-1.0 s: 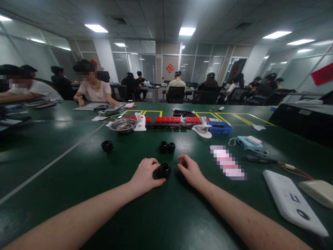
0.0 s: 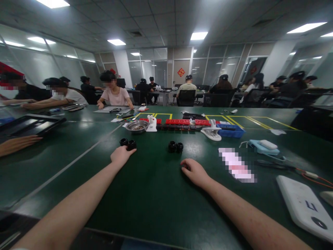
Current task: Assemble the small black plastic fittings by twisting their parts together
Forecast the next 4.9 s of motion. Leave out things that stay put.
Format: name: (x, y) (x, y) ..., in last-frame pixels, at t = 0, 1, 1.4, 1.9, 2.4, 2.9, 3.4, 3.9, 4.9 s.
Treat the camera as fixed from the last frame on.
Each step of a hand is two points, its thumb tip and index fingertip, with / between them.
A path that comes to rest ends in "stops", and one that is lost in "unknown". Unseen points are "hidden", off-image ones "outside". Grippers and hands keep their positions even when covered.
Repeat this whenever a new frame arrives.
black plastic fitting: (172, 147) (172, 146) (165, 162) (181, 173) stops
left hand: (136, 149)/(129, 151) (173, 150)/(168, 146) (168, 169)/(164, 163) (182, 187)/(179, 176) stops
right hand: (184, 168)/(181, 166) (185, 170)/(182, 169) (184, 167)/(182, 167) (180, 180)/(178, 165) (181, 183)/(176, 163) (177, 182)/(177, 162) (177, 179)/(178, 161) (179, 177)/(180, 162) (180, 179)/(179, 164)

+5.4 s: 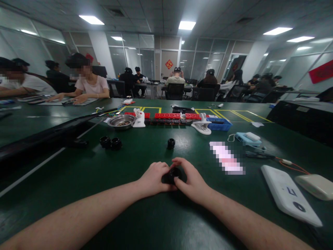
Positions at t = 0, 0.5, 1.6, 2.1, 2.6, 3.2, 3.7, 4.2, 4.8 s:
right hand: (177, 179)/(172, 161) (179, 183)/(172, 159) (173, 179)/(174, 158) stops

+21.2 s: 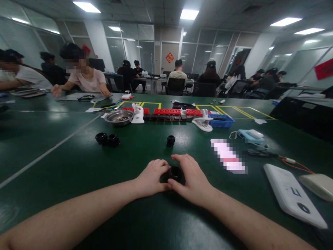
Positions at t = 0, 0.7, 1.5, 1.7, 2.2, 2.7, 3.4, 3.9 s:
right hand: (174, 180)/(172, 159) (177, 179)/(171, 163) (172, 180)/(172, 159) (176, 181)/(170, 159) (176, 182)/(171, 157) (179, 181)/(171, 160) (178, 175)/(174, 155) (178, 174)/(175, 154)

